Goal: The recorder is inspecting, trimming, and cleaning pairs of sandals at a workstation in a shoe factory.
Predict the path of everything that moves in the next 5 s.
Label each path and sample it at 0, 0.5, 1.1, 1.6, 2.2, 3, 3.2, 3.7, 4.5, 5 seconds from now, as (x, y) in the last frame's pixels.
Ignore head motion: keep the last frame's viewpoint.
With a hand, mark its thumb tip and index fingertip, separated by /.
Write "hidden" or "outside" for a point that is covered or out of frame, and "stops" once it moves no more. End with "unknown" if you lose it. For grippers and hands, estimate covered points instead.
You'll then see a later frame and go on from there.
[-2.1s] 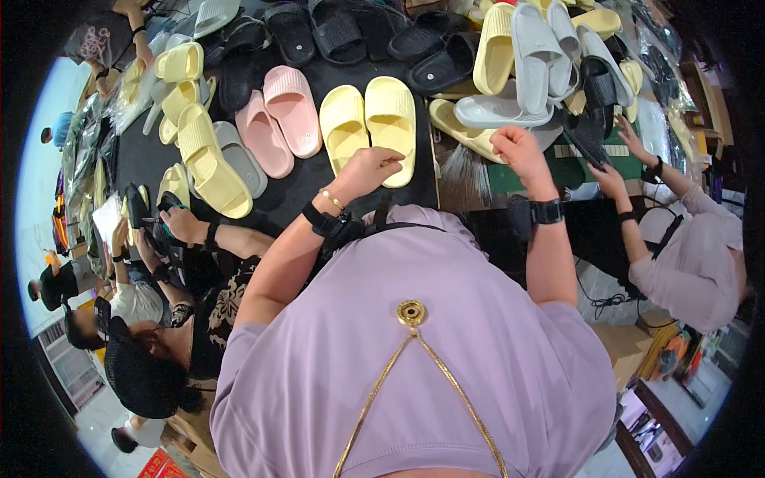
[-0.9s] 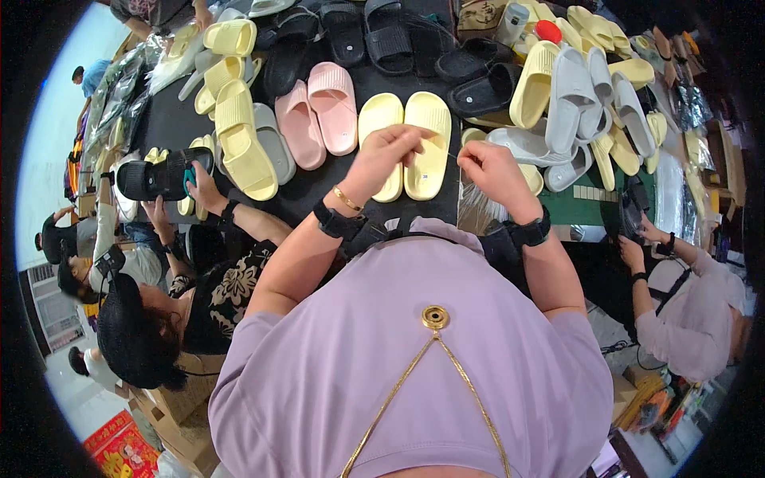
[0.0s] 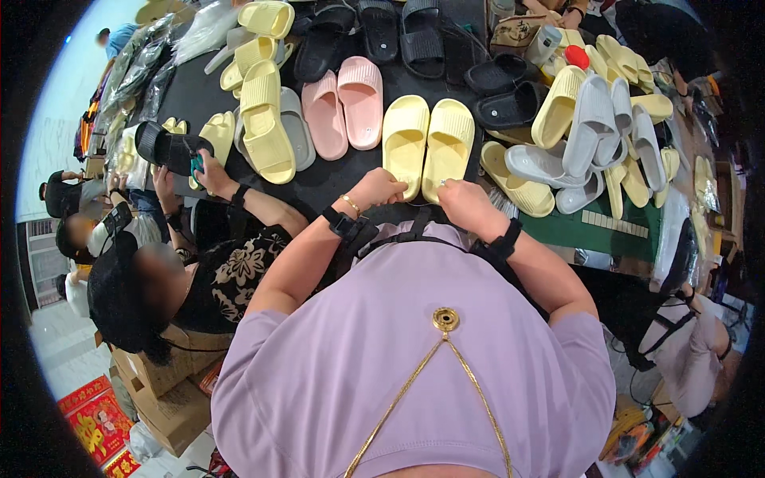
yellow ribbed sandal: (404, 146) (404, 146) (404, 146) (404, 146) (403, 165) (404, 173) (404, 174) (402, 175) (405, 176) (399, 174)
yellow ribbed sandal: (448, 148) (448, 148) (448, 148) (448, 148) (440, 174) (439, 177) (439, 179) (439, 179) (441, 178) (444, 175)
thin clear plastic tie: (424, 184) (425, 168) hidden hidden (430, 122) (431, 121) (430, 121) (432, 127) stops
left hand: (407, 185)/(397, 200) (407, 163)/(398, 177) (386, 122)/(380, 129) (391, 108)/(383, 112) (422, 115)/(421, 114) (425, 123)/(423, 121) (425, 124)/(424, 121) (428, 130)/(427, 127) (428, 129)/(426, 127) (434, 130)/(431, 130)
right hand: (445, 201)/(447, 202) (444, 182)/(448, 181) (459, 150)/(456, 143) (476, 111)/(475, 116) (438, 122)/(439, 123) (438, 124)/(439, 124) (438, 124)/(439, 124) (437, 128)/(438, 129) stops

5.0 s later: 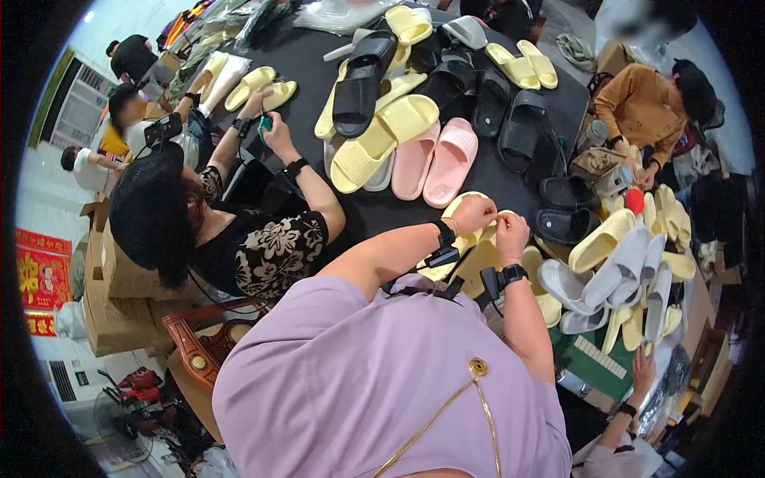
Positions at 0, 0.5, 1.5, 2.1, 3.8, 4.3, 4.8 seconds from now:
yellow ribbed sandal: (449, 239) (455, 236) (649, 234) (646, 241) stops
yellow ribbed sandal: (483, 257) (487, 254) (642, 263) (626, 281) stops
black ribbed sandal: (356, 102) (363, 87) (375, 78) (463, 211) (452, 236) (518, 200) (464, 206)
black ribbed sandal: (372, 60) (375, 52) (421, 34) (519, 241) (496, 233) (492, 244) (492, 244)
left hand: (495, 215)/(493, 214) (380, 117)/(366, 111) (342, 124)/(339, 102) (432, 181)/(436, 177) (466, 219)/(478, 223) (490, 212)/(486, 204) (474, 225)/(456, 222)
right hand: (502, 218)/(501, 218) (493, 242)/(509, 228) (660, 256)/(684, 258) (543, 241)/(544, 234) (512, 325)/(512, 326) (509, 324)/(510, 325) (510, 315)/(512, 317)

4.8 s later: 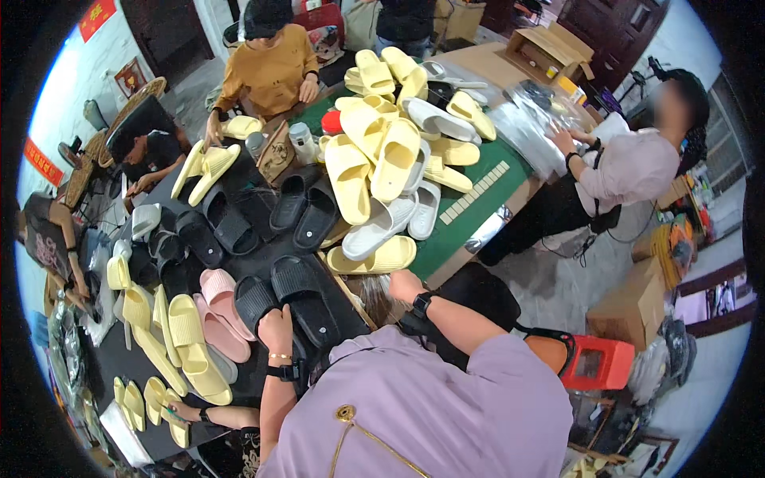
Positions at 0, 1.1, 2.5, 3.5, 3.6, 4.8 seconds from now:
black ribbed sandal: (263, 313) (256, 333) stops
thin clear plastic tie: hidden (349, 296) (285, 303) (276, 337) (276, 337) (308, 332)
left hand: (286, 306)/(280, 320) (346, 298)/(346, 291) (233, 322)/(243, 323) (229, 329)/(238, 331) (228, 330)/(237, 331) (285, 335)/(289, 344)
right hand: (391, 288)/(396, 285) (352, 298)/(353, 301) (331, 278)/(326, 278) (320, 344)/(325, 343) (318, 341)/(323, 340) (323, 322)/(326, 320)

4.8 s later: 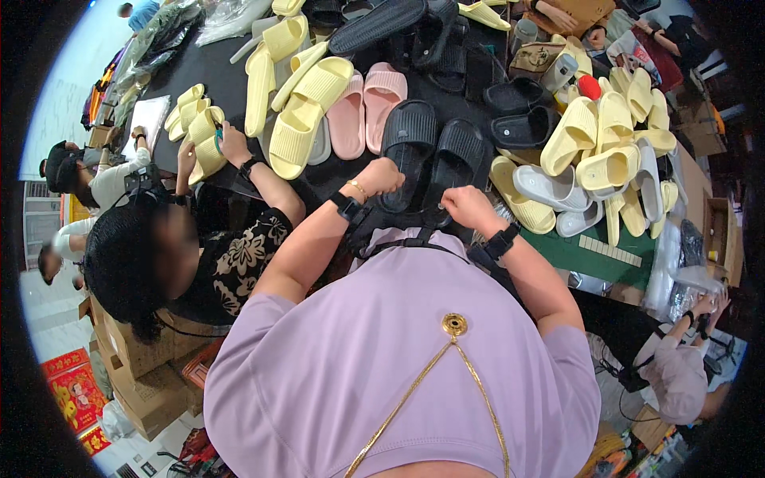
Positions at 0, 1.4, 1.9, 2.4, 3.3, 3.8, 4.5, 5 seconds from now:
thin clear plastic tie: (423, 195) (422, 155) hidden hidden hidden hidden hidden hidden
left hand: (401, 177)/(395, 186) (400, 118)/(396, 117) (401, 104)/(394, 105) (401, 103)/(396, 103) (448, 122)/(444, 120) (442, 124)/(438, 123) (438, 121)/(433, 119) (445, 121)/(441, 118)
right hand: (446, 201)/(448, 203) (447, 195)/(445, 179) (451, 189)/(451, 172) (451, 182)/(448, 173) (431, 177)/(441, 170) (445, 178)/(443, 170) (408, 222)/(406, 220) (440, 200)/(441, 194)

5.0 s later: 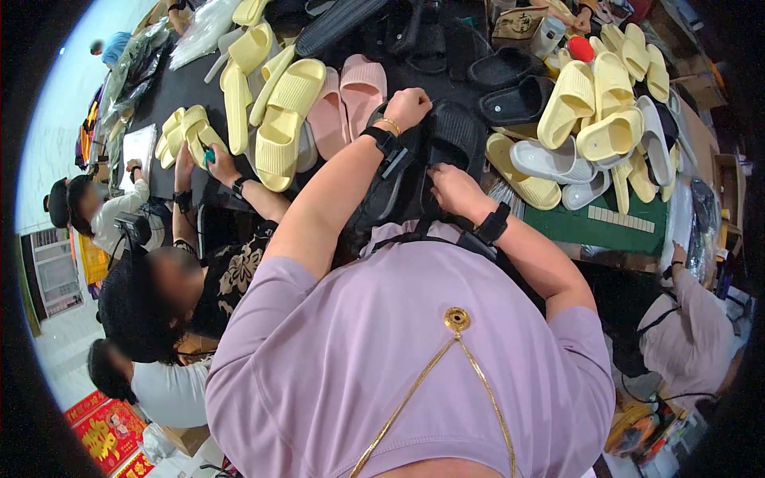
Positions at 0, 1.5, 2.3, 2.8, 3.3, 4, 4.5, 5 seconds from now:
black ribbed sandal: (453, 153) (455, 159) (442, 170) stops
thin clear plastic tie: hidden (459, 120) (448, 115) (433, 119) stops
left hand: (430, 105)/(426, 102) (459, 117)/(457, 118) (440, 106)/(439, 107) (431, 118)/(430, 120) (424, 120)/(422, 118) (425, 122)/(423, 119) (426, 123)/(424, 119) (429, 125)/(428, 121)
right hand: (436, 188)/(436, 182) (435, 157)/(438, 158) (459, 136)/(459, 125) (433, 123)/(431, 113) (437, 122)/(437, 120) stops

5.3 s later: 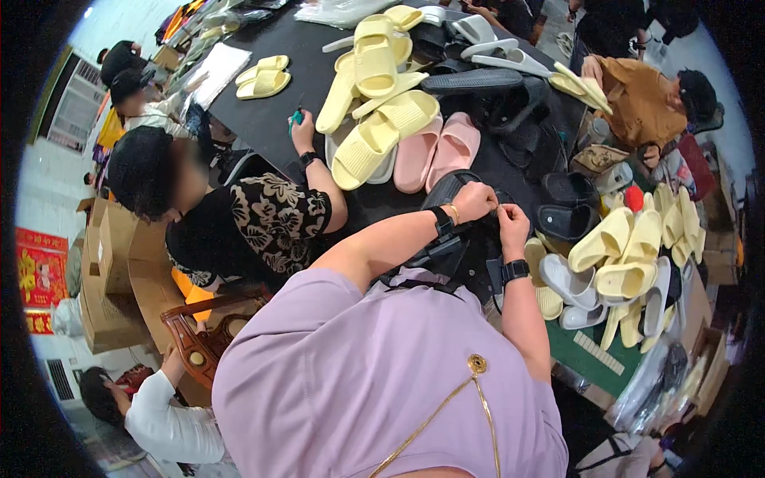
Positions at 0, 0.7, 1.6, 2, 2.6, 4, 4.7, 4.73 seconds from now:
black ribbed sandal: (442, 209) (445, 197) (478, 209) (616, 227) (645, 238) stops
black ribbed sandal: (484, 249) (490, 243) (520, 230) (645, 258) (651, 280) stops
yellow ribbed sandal: (365, 153) (365, 153) (361, 146) (361, 144) (436, 202) (484, 215) (459, 201) (458, 201)
yellow ribbed sandal: (409, 115) (409, 115) (405, 114) (400, 114) (501, 197) (468, 261) (490, 221) (492, 222)
left hand: (493, 204)/(494, 202) (496, 202)/(498, 195) (393, 136)/(388, 111) (386, 125)/(375, 113) (473, 205)/(474, 187) (467, 233)/(480, 211) (475, 212)/(463, 208) (473, 211)/(461, 207)
right hand: (500, 207)/(500, 208) (505, 205)/(509, 202) (501, 230)/(505, 236) (634, 243)/(635, 254) (557, 219)/(554, 217) (511, 248)/(515, 253) (516, 312)/(518, 315) (514, 312)/(516, 315)

